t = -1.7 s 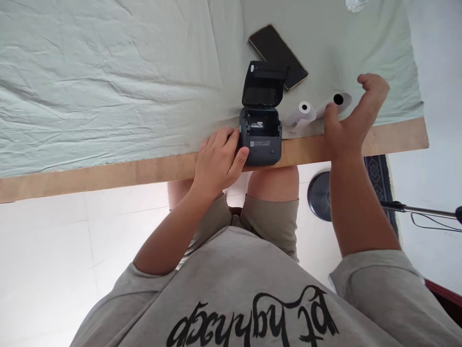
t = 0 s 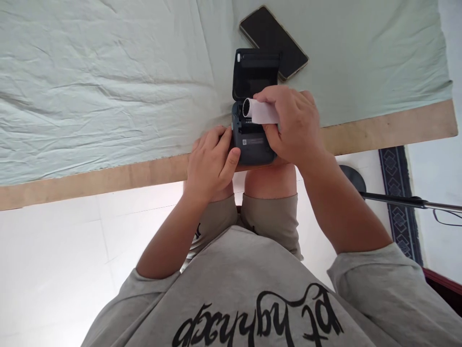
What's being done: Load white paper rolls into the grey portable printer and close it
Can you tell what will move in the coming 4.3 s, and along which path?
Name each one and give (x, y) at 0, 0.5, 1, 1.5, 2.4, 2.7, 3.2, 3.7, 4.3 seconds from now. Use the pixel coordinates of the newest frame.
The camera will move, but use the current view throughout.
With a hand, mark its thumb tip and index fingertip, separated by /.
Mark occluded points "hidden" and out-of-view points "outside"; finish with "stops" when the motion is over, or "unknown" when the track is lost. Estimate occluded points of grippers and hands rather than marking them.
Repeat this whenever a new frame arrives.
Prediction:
grey portable printer: (255, 127) (257, 128) (260, 128) (258, 131) (260, 135) (257, 130) (255, 132) (241, 112) (238, 124)
thin white paper roll with wide black core: (260, 111) (256, 129) (258, 132) (259, 142) stops
left hand: (241, 150)/(235, 128) (234, 144)/(236, 127) (260, 3)/(265, 63) (286, 75)/(274, 95) (291, 72)/(282, 92) (254, 156)/(233, 112) (257, 172)/(231, 128) (250, 161)/(227, 116) (243, 162)/(214, 114)
right hand: (270, 122)/(254, 105) (262, 143)/(254, 141) (265, 154)/(259, 148) (266, 154)/(259, 149) (272, 152)/(276, 155) (278, 131)/(272, 147) (279, 126)/(271, 122) (255, 119)/(258, 95) (255, 120)/(252, 107)

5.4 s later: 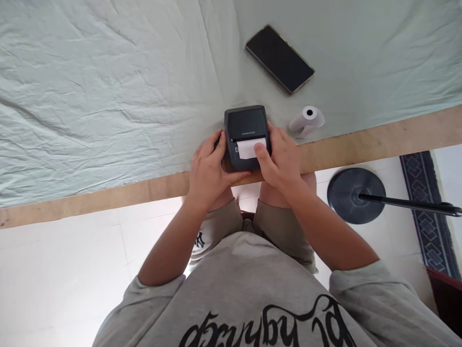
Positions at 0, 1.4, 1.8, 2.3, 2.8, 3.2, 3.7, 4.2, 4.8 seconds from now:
thin white paper roll with wide black core: (250, 148) (250, 134) (395, 63) (341, 103) (346, 105) stops
white paper roll with narrow core: (305, 120) (305, 120) (305, 120) (305, 120) (307, 115) (287, 124) (244, 114) (245, 117) (245, 122)
left hand: (252, 171)/(231, 129) (226, 159)/(228, 132) (222, 159)/(227, 133) (228, 156)/(229, 130) stops
right hand: (256, 143)/(261, 123) (259, 133)/(244, 124) (366, 84)/(369, 63) (330, 121)/(351, 86) (293, 124)/(302, 103) (286, 136)/(287, 114) (248, 117)/(231, 109) (250, 122)/(241, 120) (258, 124)/(249, 122)

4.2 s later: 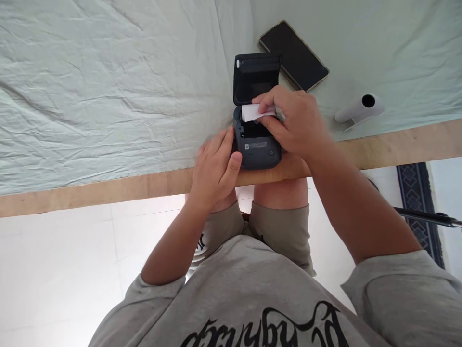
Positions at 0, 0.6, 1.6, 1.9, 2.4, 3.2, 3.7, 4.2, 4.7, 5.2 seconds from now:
grey portable printer: (257, 131) (260, 132) (258, 132) (257, 131) (260, 131) (263, 136) (262, 140) (261, 141) (262, 142) (264, 135)
white paper roll with narrow core: (257, 112) (257, 118) (251, 121) (255, 131) (261, 135) (264, 147) stops
left hand: (240, 153)/(239, 127) (242, 151)/(238, 127) (241, 153)/(238, 128) (242, 153)/(239, 128) (243, 121)/(228, 99) (288, 72)/(278, 87) (287, 93)/(268, 115) (287, 93)/(269, 109) (284, 93)/(271, 112) (276, 42)/(276, 83)
right hand: (262, 117)/(253, 115) (271, 120)/(261, 118) (256, 117)/(257, 120) (265, 135)/(261, 141) (270, 156)/(259, 154) (274, 152)/(259, 156) (273, 150)/(259, 157) (280, 143)/(288, 146) (280, 142)/(285, 146) (288, 137)/(289, 150)

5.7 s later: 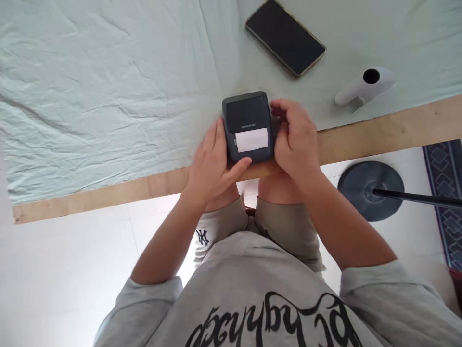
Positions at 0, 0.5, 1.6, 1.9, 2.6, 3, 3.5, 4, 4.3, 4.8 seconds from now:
white paper roll with narrow core: (252, 140) (252, 140) (252, 140) (252, 140) (252, 140) (243, 127) (249, 100) (287, 97) (304, 96) (304, 95)
left hand: (254, 160)/(227, 119) (256, 169)/(225, 122) (255, 170)/(231, 123) (251, 162)/(226, 123) (242, 155)/(230, 128) stops
right hand: (281, 124)/(269, 106) (275, 130)/(261, 108) (274, 130)/(263, 110) (276, 127)/(269, 107) (267, 88)/(266, 75) (255, 124)/(245, 116) (264, 114)/(252, 98) unknown

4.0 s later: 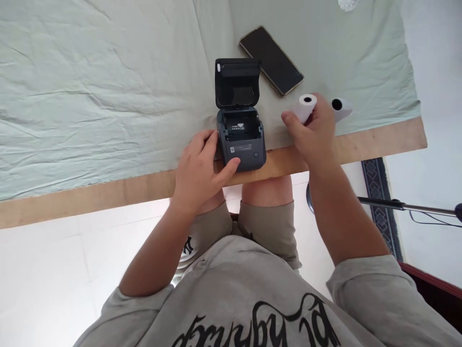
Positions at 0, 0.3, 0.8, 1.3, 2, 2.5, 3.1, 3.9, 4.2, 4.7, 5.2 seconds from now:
grey portable printer: (241, 134) (241, 134) (242, 134) (242, 134) (239, 134) (239, 133) (247, 131) (249, 147) (251, 146) (250, 140) (242, 139)
thin white paper roll with wide black core: (339, 108) (339, 108) (332, 112) (321, 121) (241, 117) (241, 135) (246, 137) (249, 148) stops
white paper roll with narrow core: (279, 112) (291, 113) stops
left hand: (236, 158)/(222, 132) (236, 158)/(221, 132) (236, 158)/(223, 132) (236, 158)/(224, 133) (236, 159)/(222, 133) (236, 158)/(221, 134) (240, 55)/(227, 45) (271, 97)/(255, 113) (271, 98)/(256, 116) (247, 100)/(253, 91) (251, 176)/(223, 127)

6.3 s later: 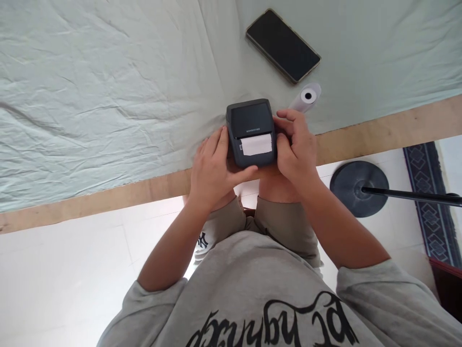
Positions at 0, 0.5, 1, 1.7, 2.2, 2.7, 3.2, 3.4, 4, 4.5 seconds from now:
grey portable printer: (251, 133) (251, 135) (247, 134) (242, 137) (240, 135) (249, 132) (253, 128) stops
thin white paper roll with wide black core: (256, 145) (256, 145) (256, 145) (250, 131) (380, 82) (340, 94) (353, 95) stops
left hand: (255, 163)/(231, 125) (242, 153)/(231, 128) (241, 154)/(231, 130) (223, 154)/(230, 130) (225, 153)/(231, 132) (231, 150)/(232, 130) stops
right hand: (279, 133)/(273, 115) (270, 130)/(277, 115) (267, 98)/(276, 99) (258, 131)/(243, 120) (384, 86)/(380, 81) (328, 107)/(343, 89) (350, 97)/(363, 87) (299, 114)/(309, 99) (294, 115)/(292, 98) (291, 114)/(294, 90)

